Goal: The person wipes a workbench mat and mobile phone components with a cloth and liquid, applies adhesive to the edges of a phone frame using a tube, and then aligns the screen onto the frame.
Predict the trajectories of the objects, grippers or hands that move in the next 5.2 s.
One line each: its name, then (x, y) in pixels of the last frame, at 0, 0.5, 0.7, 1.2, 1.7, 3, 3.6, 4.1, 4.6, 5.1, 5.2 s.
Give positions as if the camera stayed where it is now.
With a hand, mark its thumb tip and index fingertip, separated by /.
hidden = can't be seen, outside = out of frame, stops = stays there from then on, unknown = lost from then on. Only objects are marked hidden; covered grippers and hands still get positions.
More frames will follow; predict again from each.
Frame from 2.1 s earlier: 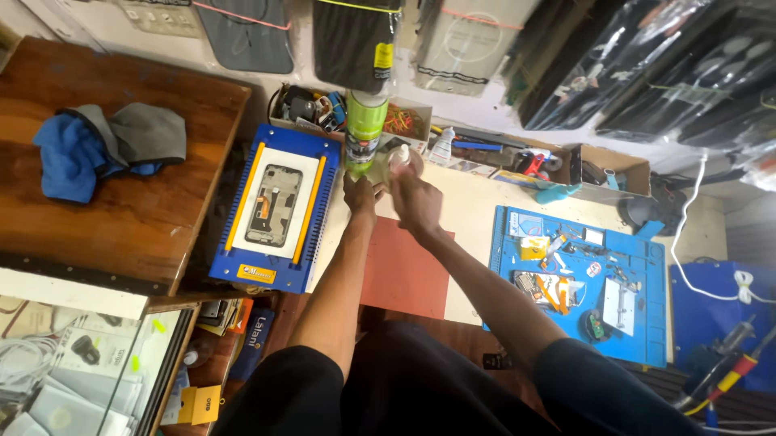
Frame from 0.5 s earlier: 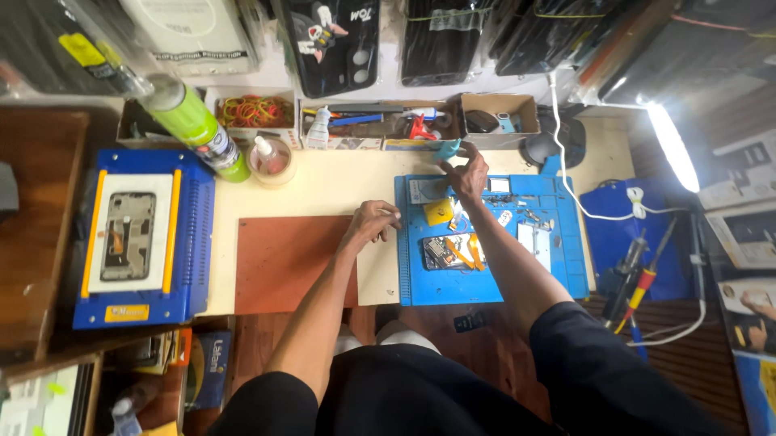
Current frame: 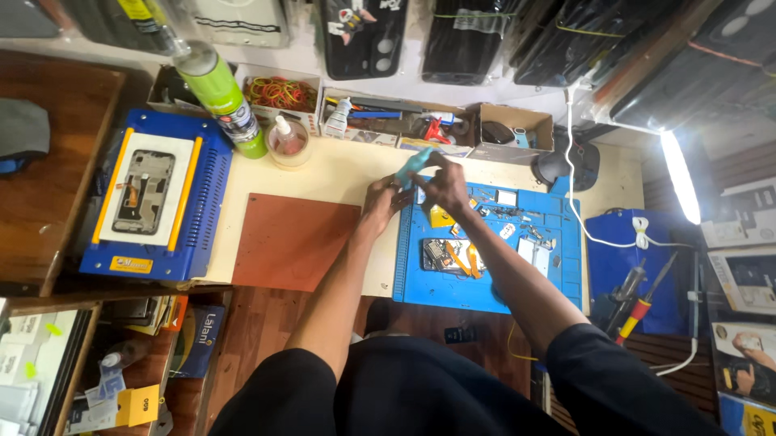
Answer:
small teal dropper bottle: (413, 167) (344, 175) (332, 176) stops
large clear squeeze bottle with white nozzle: (119, 356) (119, 356) (119, 356) (119, 356) (119, 356) (128, 372) (145, 353) (170, 366) (259, 259) (276, 196) (278, 187)
small grey-green cloth: (428, 205) (359, 214) (338, 221) (294, 268) (244, 321) (171, 370) (160, 361) hidden hidden hidden hidden
left hand: (396, 184)/(402, 178) (314, 201)/(312, 193) (271, 229)/(271, 223) (231, 294)/(237, 289) (191, 351)/(196, 340) (145, 375)/(119, 388) (141, 361)/(109, 369) (154, 413)/(137, 375) (240, 318)/(231, 262) (282, 221)/(257, 183) (278, 213)/(256, 168)
right hand: (412, 173)/(423, 159) (329, 194)/(340, 168) (311, 201)/(323, 179) (308, 229)/(323, 210) (227, 303)/(231, 283) (156, 364)/(157, 361) (146, 356)/(138, 347) (168, 412)/(127, 378) (242, 326)/(238, 273) (262, 239)/(272, 211) (257, 231)/(269, 201)

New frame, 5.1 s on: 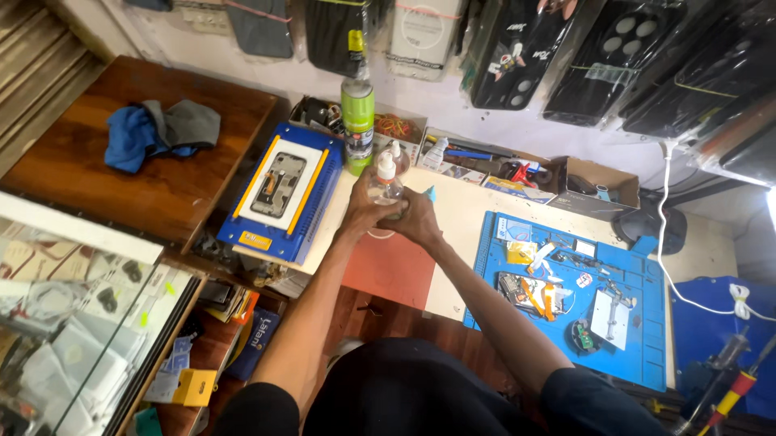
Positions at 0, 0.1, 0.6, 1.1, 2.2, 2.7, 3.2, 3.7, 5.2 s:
large clear squeeze bottle with white nozzle: (384, 196) (388, 187) (464, 143) (450, 169) stops
silver metal circuit board holder: (610, 319) (610, 319) (610, 319) (610, 319) (610, 319) (654, 329) (658, 317) (654, 289) (468, 203)
left hand: (405, 206)/(388, 172) (404, 198)/(390, 160) (430, 198)/(416, 173) (429, 187)/(422, 174) (579, 292)/(571, 289) (655, 298)/(640, 295) (661, 297)/(660, 296) (667, 287)/(676, 272) (459, 205)/(450, 206)
right hand: (380, 222)/(391, 201) (380, 212)/(393, 190) (446, 159)/(471, 133) (441, 179)/(470, 158) (632, 317)/(647, 323) (669, 339)/(669, 338) (695, 331)/(698, 328) (700, 318)/(717, 304) (474, 196)/(477, 200)

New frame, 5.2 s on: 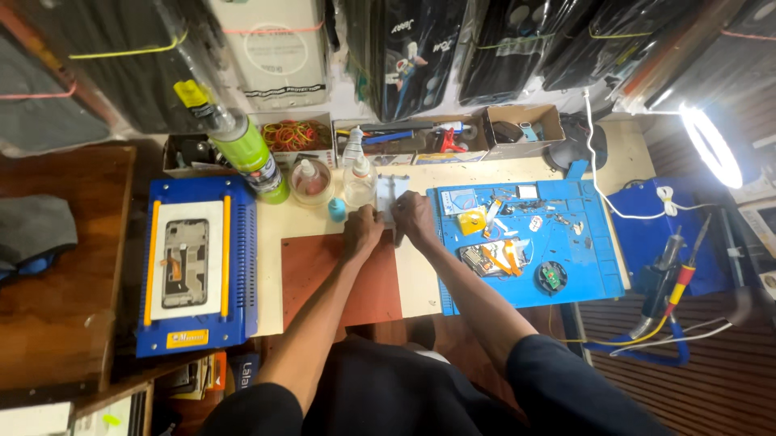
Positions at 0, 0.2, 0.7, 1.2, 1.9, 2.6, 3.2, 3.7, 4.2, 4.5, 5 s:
round black device with green circuit board: (550, 277) (550, 277) (550, 277) (550, 277) (557, 287) (540, 254) (523, 244) (547, 256) (612, 275) (632, 287) (545, 275)
small grey-green cloth: (398, 236) (400, 230) (447, 227) (562, 248) (578, 255) (596, 263) (573, 268) (588, 298) (631, 308) (647, 316) (558, 313)
left hand: (380, 213)/(372, 216) (385, 211)/(380, 213) (447, 201)/(444, 202) (470, 216)/(473, 199) (544, 273)/(546, 256) (557, 235)/(570, 249) (548, 243)/(545, 238) (559, 225)/(552, 240) (602, 259)/(596, 261) (650, 278)/(644, 285) (559, 271)/(560, 271)
right hand: (392, 206)/(397, 207) (396, 199)/(401, 201) (454, 219)/(454, 210) (573, 251)/(574, 239) (557, 305)/(583, 274) (598, 264)/(606, 249) (579, 258)/(572, 253) (586, 272)/(577, 269) (649, 295)/(637, 291) (668, 310)/(658, 307) (564, 306)/(556, 299)

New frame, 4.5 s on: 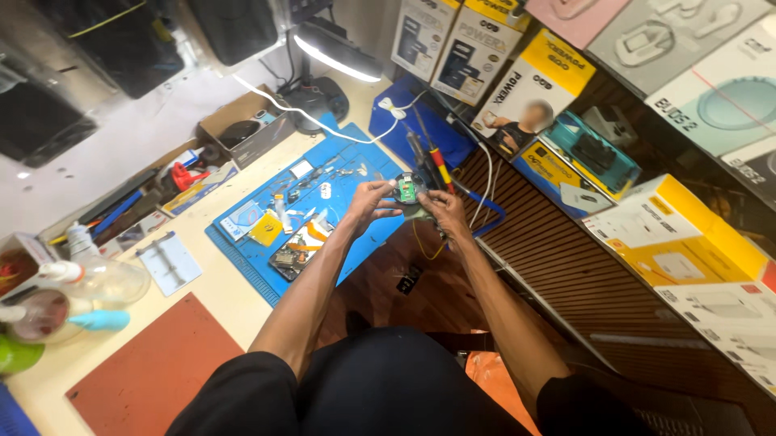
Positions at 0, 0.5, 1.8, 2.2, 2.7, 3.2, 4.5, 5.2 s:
round black device with green circuit board: (406, 190) (324, 243) (186, 418) (329, 315) (410, 237) (420, 231) (469, 137) (503, 5)
small grey-green cloth: (415, 211) (336, 271) outside (344, 349) (426, 264) (440, 255) (480, 161) (518, 50)
left hand: (391, 183)/(399, 187) (300, 243)/(314, 237) outside/(159, 435) (307, 334)/(313, 312) (400, 243)/(404, 230) (412, 240)/(415, 225) (457, 146)/(463, 153) outside
right hand: (419, 197)/(421, 195) (331, 265)/(332, 259) outside/(202, 420) (340, 335)/(339, 312) (427, 249)/(424, 234) (438, 237)/(433, 227) (488, 146)/(485, 144) (526, 33)/(520, 33)

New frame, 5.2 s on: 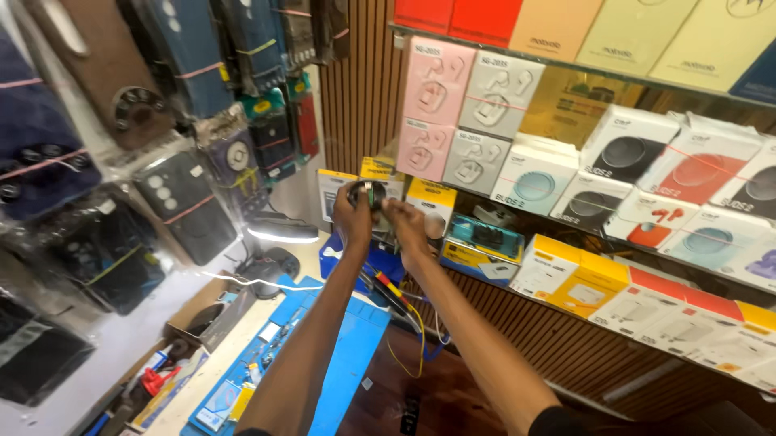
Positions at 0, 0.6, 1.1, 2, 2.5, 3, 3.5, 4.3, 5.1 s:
small grey-green cloth: (386, 216) (370, 112) (362, 103) (358, 217) (379, 344) (327, 351) (314, 349) (294, 347) (292, 345)
left hand: (362, 187)/(356, 184) (382, 95)/(383, 86) (381, 99)/(384, 95) (375, 183)/(380, 185) (350, 310)/(349, 317) (296, 360)/(295, 356) (257, 378)/(258, 378) (256, 390)/(258, 384) (271, 364)/(270, 368)
right hand: (385, 206)/(384, 206) (370, 102)/(364, 98) (372, 110)/(364, 85) (363, 209)/(356, 191) (365, 329)/(367, 325) (317, 348)/(320, 342) (308, 350)/(314, 342) (296, 346)/(285, 343) (290, 354)/(284, 345)

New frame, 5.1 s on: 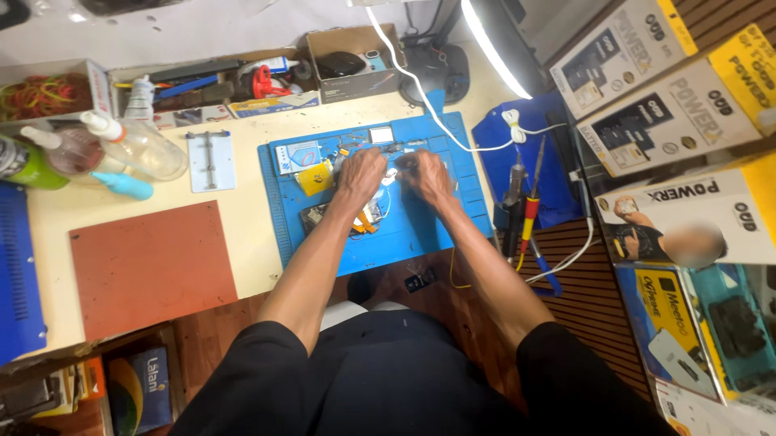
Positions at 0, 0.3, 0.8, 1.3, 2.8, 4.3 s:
small grey-green cloth: (407, 170) (404, 174) (413, 175) (389, 142) (426, 182) (376, 214)
left hand: (377, 165)/(374, 169) (372, 173)/(372, 172) (354, 161)/(356, 154) (314, 163)/(313, 148) (310, 146)/(319, 153) (350, 180)/(352, 175)
right hand: (400, 176)/(401, 163) (394, 178)/(397, 168) (408, 167)/(415, 157) (380, 134)/(385, 122) (424, 156)/(419, 168) (355, 189)/(356, 179)

